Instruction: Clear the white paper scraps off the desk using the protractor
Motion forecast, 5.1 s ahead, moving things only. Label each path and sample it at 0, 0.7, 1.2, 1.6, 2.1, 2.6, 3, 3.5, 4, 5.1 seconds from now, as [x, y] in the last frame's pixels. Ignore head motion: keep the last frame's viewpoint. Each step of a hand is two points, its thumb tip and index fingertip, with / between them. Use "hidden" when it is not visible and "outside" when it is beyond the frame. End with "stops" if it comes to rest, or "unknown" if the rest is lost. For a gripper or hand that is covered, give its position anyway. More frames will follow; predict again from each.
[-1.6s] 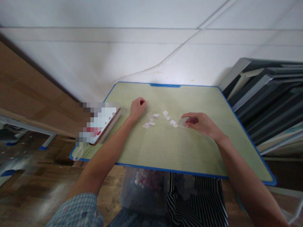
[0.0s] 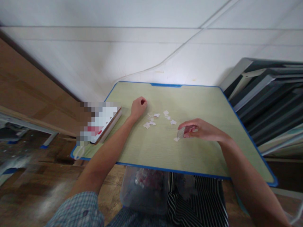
clear plastic protractor: [183, 132] [183, 138] [184, 144] [185, 150] [186, 156] [186, 160] [187, 162] [189, 165] [180, 145] [182, 120]
small white paper scrap: [176, 139] [179, 147] [181, 154] [183, 161] [185, 168] [187, 172] [188, 172] [192, 177] hidden hidden
right hand: [184, 136]/[178, 132] [184, 144]/[178, 138] [186, 150]/[179, 145] [187, 155]/[179, 151] [188, 161]/[179, 157] [189, 165]/[180, 162] [190, 165]/[181, 162] [192, 169]/[183, 168] [182, 149]/[174, 144] [182, 123]/[178, 117]

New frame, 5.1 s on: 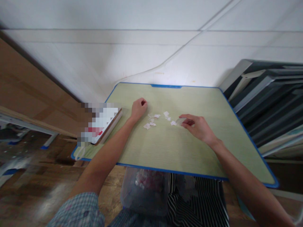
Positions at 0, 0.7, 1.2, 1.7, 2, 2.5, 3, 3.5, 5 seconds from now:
clear plastic protractor: [182, 121] [181, 124] [183, 124] [184, 125] [183, 130] [183, 133] [184, 136] [184, 135] [190, 151]
star-shaped white paper scrap: [173, 123] [173, 126] [173, 126] [174, 129] [173, 135] [174, 139] [175, 139] [174, 140] [185, 162]
right hand: [182, 124]/[178, 118] [183, 127]/[177, 121] [184, 126]/[178, 120] [185, 128]/[179, 122] [184, 133]/[178, 128] [185, 136]/[179, 132] [185, 140]/[179, 138] [185, 139]/[179, 135] [192, 157]/[184, 154]

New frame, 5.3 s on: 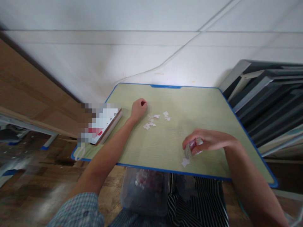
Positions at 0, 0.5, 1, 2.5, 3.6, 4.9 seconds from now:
clear plastic protractor: [190, 150] [188, 153] [188, 160] [188, 163] [185, 114] [152, 114]
star-shaped white paper scrap: [185, 162] [186, 165] [188, 173] hidden hidden hidden
right hand: [192, 155]/[183, 151] [190, 159]/[182, 154] [191, 165]/[181, 161] [190, 169]/[181, 165] [187, 117]/[183, 112] [152, 114]/[148, 114]

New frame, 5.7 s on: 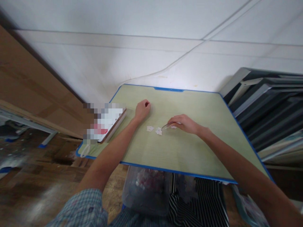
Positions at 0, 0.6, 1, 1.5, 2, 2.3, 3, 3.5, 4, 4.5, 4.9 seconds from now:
clear plastic protractor: [168, 125] [175, 113] [178, 126] [178, 124] [192, 123] [190, 127] [189, 137] stops
tiny white paper sliver: hidden hidden hidden hidden [184, 132] [183, 134] [181, 143] stops
square white paper scrap: [168, 116] [168, 116] [180, 130] stops
right hand: [169, 125]/[167, 127] [176, 113]/[174, 115] [179, 126]/[175, 128] [180, 125]/[177, 122] [194, 126]/[193, 121] [193, 129]/[191, 124] [190, 139]/[186, 135] [190, 138]/[186, 135] [190, 138]/[186, 135] [189, 134]/[185, 132] [190, 135]/[185, 134]

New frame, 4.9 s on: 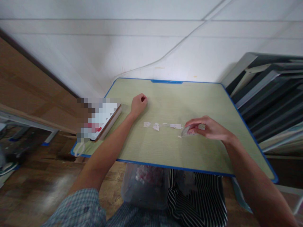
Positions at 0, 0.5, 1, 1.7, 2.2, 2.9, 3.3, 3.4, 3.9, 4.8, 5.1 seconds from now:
clear plastic protractor: [187, 131] [188, 129] [188, 131] [187, 131] [188, 131] [189, 129] [187, 134] [186, 135] [188, 127] [190, 154] [190, 157]
tiny white paper sliver: [179, 136] [179, 136] [179, 136] [180, 135] [180, 136] [181, 134] [180, 134] [180, 134] [180, 134] [188, 165] [188, 169]
right hand: [189, 130]/[184, 128] [190, 129]/[186, 127] [189, 131]/[185, 130] [189, 130]/[185, 128] [191, 131]/[185, 130] [192, 130]/[187, 128] [190, 135]/[185, 133] [188, 135]/[183, 134] [191, 129]/[187, 127] [192, 155]/[186, 154] [192, 158]/[186, 159]

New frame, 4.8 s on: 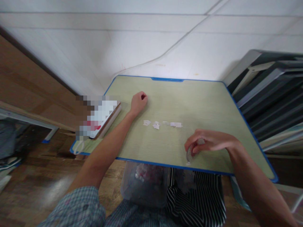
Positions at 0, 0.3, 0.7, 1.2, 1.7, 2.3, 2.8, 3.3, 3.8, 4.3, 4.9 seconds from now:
clear plastic protractor: [190, 153] [190, 156] [191, 157] [197, 133] [184, 135] [158, 146] [150, 155] [149, 156] [193, 124] [191, 123] [193, 125]
right hand: [192, 153]/[186, 153] [192, 156]/[186, 157] [192, 156]/[186, 156] [198, 136]/[197, 128] [186, 139]/[184, 132] [161, 148]/[156, 143] [154, 155]/[146, 152] [155, 157]/[148, 151] [195, 126]/[196, 119] [194, 125]/[194, 120] [196, 126]/[194, 120]

